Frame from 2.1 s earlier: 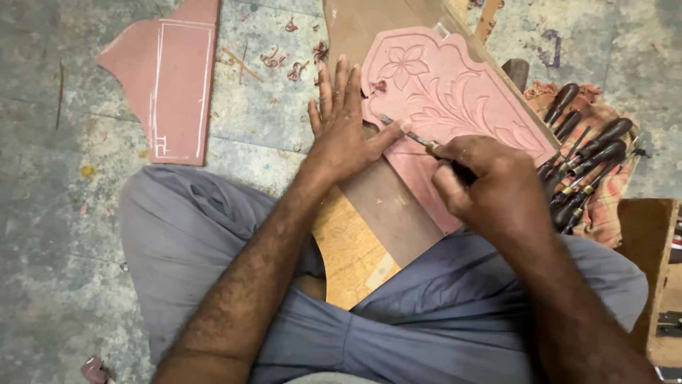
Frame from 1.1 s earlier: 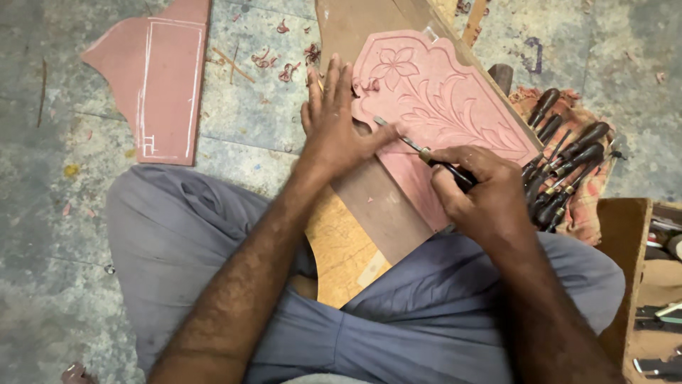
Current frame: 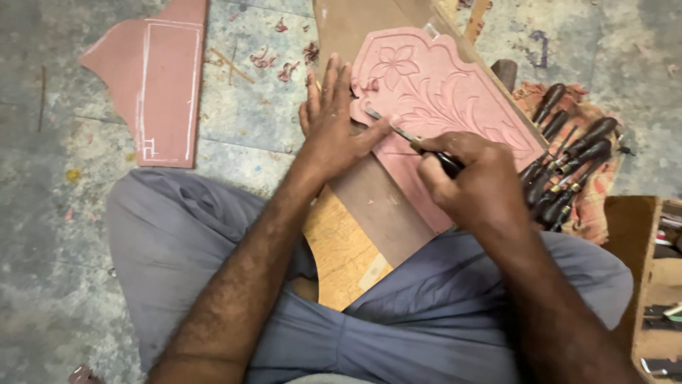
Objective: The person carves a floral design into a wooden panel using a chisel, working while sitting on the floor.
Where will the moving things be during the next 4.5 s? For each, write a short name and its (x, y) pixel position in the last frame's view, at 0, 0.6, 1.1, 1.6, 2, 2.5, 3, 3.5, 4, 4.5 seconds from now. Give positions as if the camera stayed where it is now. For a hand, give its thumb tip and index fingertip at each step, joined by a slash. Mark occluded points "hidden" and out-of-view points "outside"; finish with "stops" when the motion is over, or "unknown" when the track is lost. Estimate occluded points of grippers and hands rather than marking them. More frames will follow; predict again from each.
black-handled carving chisel: (430, 151) (430, 157) (419, 158) (402, 155) (428, 161) (427, 157) (413, 159) (549, 120) (561, 135) (533, 110)
pink panel with carved floral design: (441, 112) (441, 112) (441, 112) (441, 112) (441, 112) (441, 112) (441, 112) (441, 112) (437, 121) (422, 115)
left hand: (397, 129)/(345, 64) (393, 130)/(342, 64) (389, 125)/(344, 62) (383, 123)/(340, 62) (399, 136)/(342, 60) (397, 134)/(343, 59) (388, 130)/(341, 63) (332, 82)/(310, 47) (326, 87)/(287, 49) (371, 130)/(331, 89)
right hand: (426, 160)/(425, 143) (420, 164)/(421, 147) (412, 163)/(416, 146) (403, 162)/(405, 145) (429, 172)/(429, 152) (426, 169)/(427, 149) (411, 170)/(414, 152) (528, 143)/(538, 128) (541, 152)/(545, 156) (519, 129)/(526, 128)

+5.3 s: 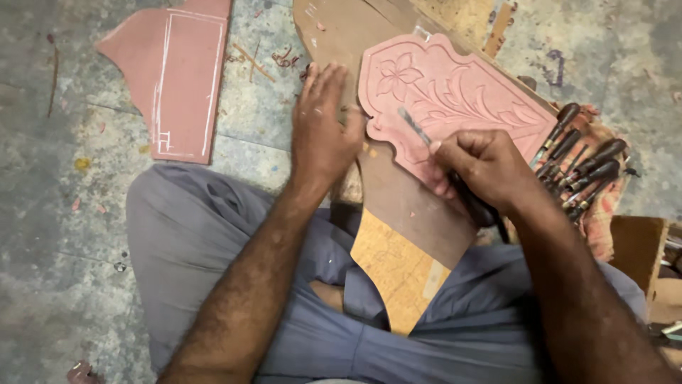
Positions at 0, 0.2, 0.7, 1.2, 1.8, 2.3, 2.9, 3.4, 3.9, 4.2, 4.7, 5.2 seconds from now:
black-handled carving chisel: (452, 173) (449, 180) (452, 169) (440, 176) (444, 159) (438, 176) (431, 182) (426, 183) (404, 182) (413, 183) (414, 182) (405, 184)
left hand: (358, 111)/(340, 63) (376, 123)/(346, 63) (407, 146)/(353, 67) (403, 150)/(360, 70) (381, 133)/(365, 76) (404, 149)/(366, 73) (400, 148)/(366, 74) (398, 146)/(364, 74) (393, 135)/(366, 71) (397, 139)/(366, 70) (395, 144)/(368, 72) (391, 141)/(366, 73)
right hand: (437, 148)/(433, 165) (435, 153)/(419, 155) (434, 152)/(405, 140) (422, 155)/(398, 144) (437, 137)/(421, 121) (422, 152)/(400, 144) (414, 152)/(396, 143) (410, 153)/(393, 143) (400, 146)/(387, 133) (405, 147)/(390, 135) (404, 151)/(389, 139) (399, 152)/(384, 139)

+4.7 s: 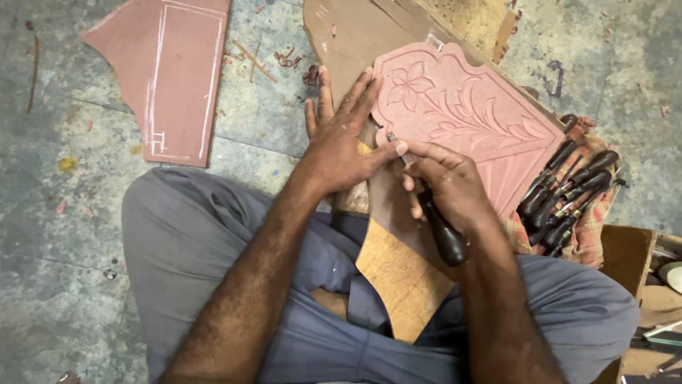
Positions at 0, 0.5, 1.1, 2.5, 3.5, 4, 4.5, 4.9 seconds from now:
black-handled carving chisel: (424, 196) (414, 197) (396, 190) (455, 183) (440, 188) (435, 183) (442, 168) (624, 194)
left hand: (405, 156)/(378, 78) (401, 153)/(376, 79) (396, 141)/(377, 79) (408, 155)/(371, 76) (405, 154)/(376, 79) (404, 147)/(376, 79) (404, 138)/(377, 77) (380, 118)/(373, 90)
right hand: (415, 164)/(398, 150) (409, 164)/(393, 149) (402, 155)/(388, 138) (432, 160)/(404, 149) (423, 157)/(402, 145) (418, 154)/(397, 141) (427, 136)/(408, 129) (628, 158)/(614, 138)

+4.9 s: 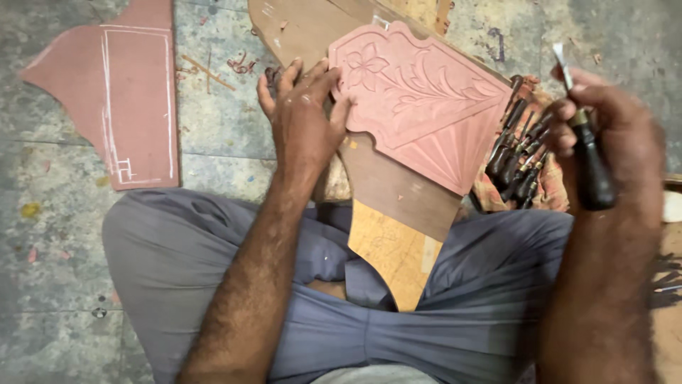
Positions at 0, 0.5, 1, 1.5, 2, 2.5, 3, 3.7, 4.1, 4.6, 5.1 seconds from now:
black-handled carving chisel: (581, 126) (523, 148) (513, 153) (452, 185) (429, 170) (418, 179) (414, 170) (428, 137) (440, 141) (426, 169) (446, 162)
pink panel with carved floral design: (422, 102) (420, 105) (427, 116) (429, 102) stops
brown and yellow backing board: (390, 160) (389, 162) (401, 170) (405, 161) stops
left hand: (348, 101)/(337, 74) (303, 89)/(287, 70) (317, 124)/(281, 94) (325, 121)/(278, 71) (387, 152)/(341, 75) (383, 150)/(341, 76) (380, 141)/(342, 77) (383, 138)/(342, 76) (370, 131)/(340, 73) (339, 121)/(342, 78) (354, 125)/(342, 81)
right hand: (576, 92)/(561, 79) (528, 118)/(522, 116) (521, 126)/(511, 120) (436, 160)/(417, 145) (408, 148)/(385, 139) (396, 149)/(379, 143) (396, 142)/(378, 136) (399, 120)/(381, 123) (415, 121)/(397, 111) (408, 146)/(387, 131) (419, 149)/(397, 132)

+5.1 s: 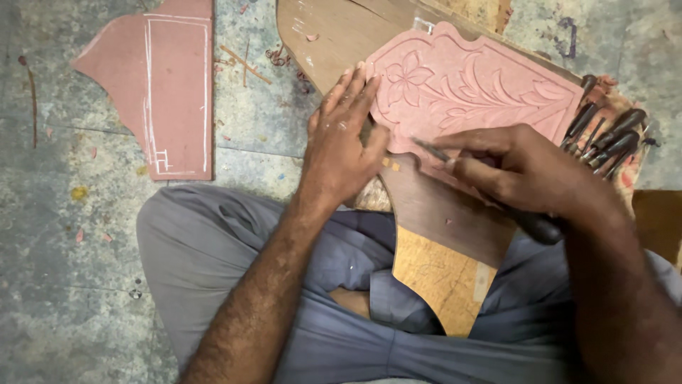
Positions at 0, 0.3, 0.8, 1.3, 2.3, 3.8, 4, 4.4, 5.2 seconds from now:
black-handled carving chisel: (486, 187) (451, 209) (443, 208) (434, 208) (422, 202) (444, 198) (452, 188) (481, 167) (602, 88)
left hand: (383, 130)/(375, 76) (377, 126)/(376, 76) (415, 161)/(382, 73) (411, 158)/(383, 74) (403, 151)/(381, 74) (377, 107)/(379, 76) (376, 108)/(385, 76) (378, 111)/(386, 79) (412, 162)/(381, 69)
right hand: (456, 167)/(432, 142) (438, 177)/(420, 153) (433, 176)/(414, 154) (428, 173)/(411, 154) (417, 165)/(403, 147) (431, 167)/(415, 145) (428, 165)/(414, 148) (439, 169)/(428, 142) (586, 84)/(584, 68)

